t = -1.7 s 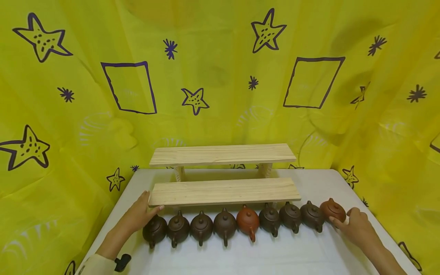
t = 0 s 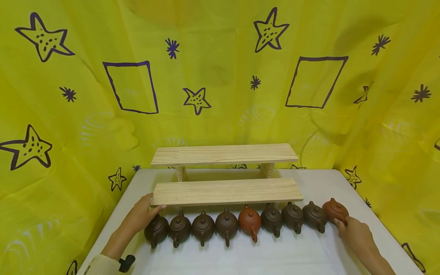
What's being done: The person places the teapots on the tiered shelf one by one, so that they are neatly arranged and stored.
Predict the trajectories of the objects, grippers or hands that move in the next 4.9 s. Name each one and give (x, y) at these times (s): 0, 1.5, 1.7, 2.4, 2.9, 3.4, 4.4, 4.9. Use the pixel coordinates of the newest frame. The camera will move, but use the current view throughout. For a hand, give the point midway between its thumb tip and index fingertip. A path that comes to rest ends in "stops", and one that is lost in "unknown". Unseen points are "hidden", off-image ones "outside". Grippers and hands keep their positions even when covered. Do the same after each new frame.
reddish-brown clay teapot: (335, 212) (303, 148) (295, 147) (286, 148) stops
right hand: (345, 227) (311, 161) (303, 159) (293, 157) (293, 157) (303, 178) (322, 227) (322, 231)

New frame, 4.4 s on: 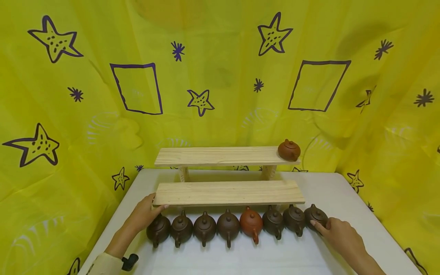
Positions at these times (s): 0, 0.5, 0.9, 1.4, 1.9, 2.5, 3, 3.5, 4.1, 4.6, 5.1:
dark brown clay teapot: (316, 218) (316, 218) (316, 217) (316, 217) (318, 213) (320, 197) (307, 187) (285, 171) (270, 152) stops
right hand: (324, 230) (323, 234) (324, 233) (324, 231) (327, 227) (329, 214) (316, 204) (294, 185) (278, 164) (274, 161) (274, 159)

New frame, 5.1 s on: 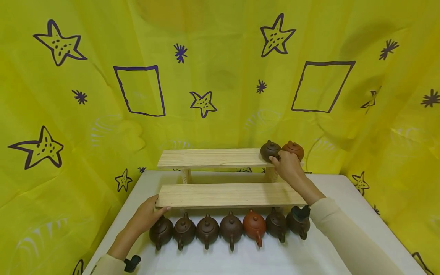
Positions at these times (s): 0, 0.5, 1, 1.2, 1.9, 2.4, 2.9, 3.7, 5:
dark brown clay teapot: (298, 222) (298, 222) (298, 222) (298, 222) (298, 222) (298, 221) (298, 221) (298, 222) (308, 220)
right hand: (277, 161) (276, 161) (282, 171) (286, 184) (308, 235) (306, 237) (305, 236) (307, 237) (319, 235)

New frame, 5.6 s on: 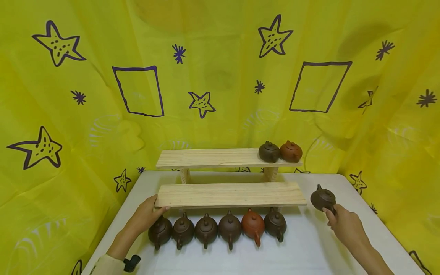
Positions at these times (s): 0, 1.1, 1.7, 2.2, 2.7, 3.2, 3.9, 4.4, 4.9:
dark brown clay teapot: (322, 199) (276, 170) (253, 154) (250, 151) stops
right hand: (331, 215) (286, 185) (261, 167) (257, 162) (254, 159) (254, 164) (271, 191) (284, 227) (289, 238)

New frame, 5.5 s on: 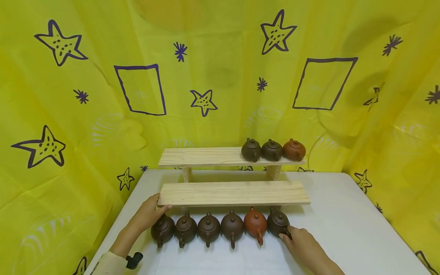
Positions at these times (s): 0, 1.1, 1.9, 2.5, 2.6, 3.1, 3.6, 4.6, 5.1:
dark brown clay teapot: (278, 222) (282, 231) (262, 200) (237, 163) (235, 158) (232, 149) stops
right hand: (287, 240) (293, 248) (274, 218) (246, 177) (244, 172) (237, 160) (235, 160) (235, 163) (253, 180)

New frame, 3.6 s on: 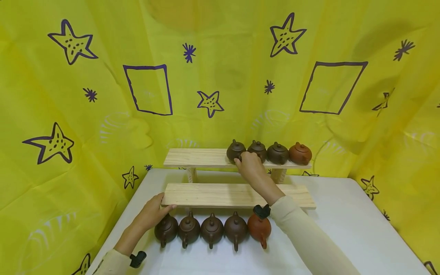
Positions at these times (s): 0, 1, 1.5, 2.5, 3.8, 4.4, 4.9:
right hand: (240, 162) (240, 165) (258, 183) (271, 252) (269, 245) (269, 246) (271, 249)

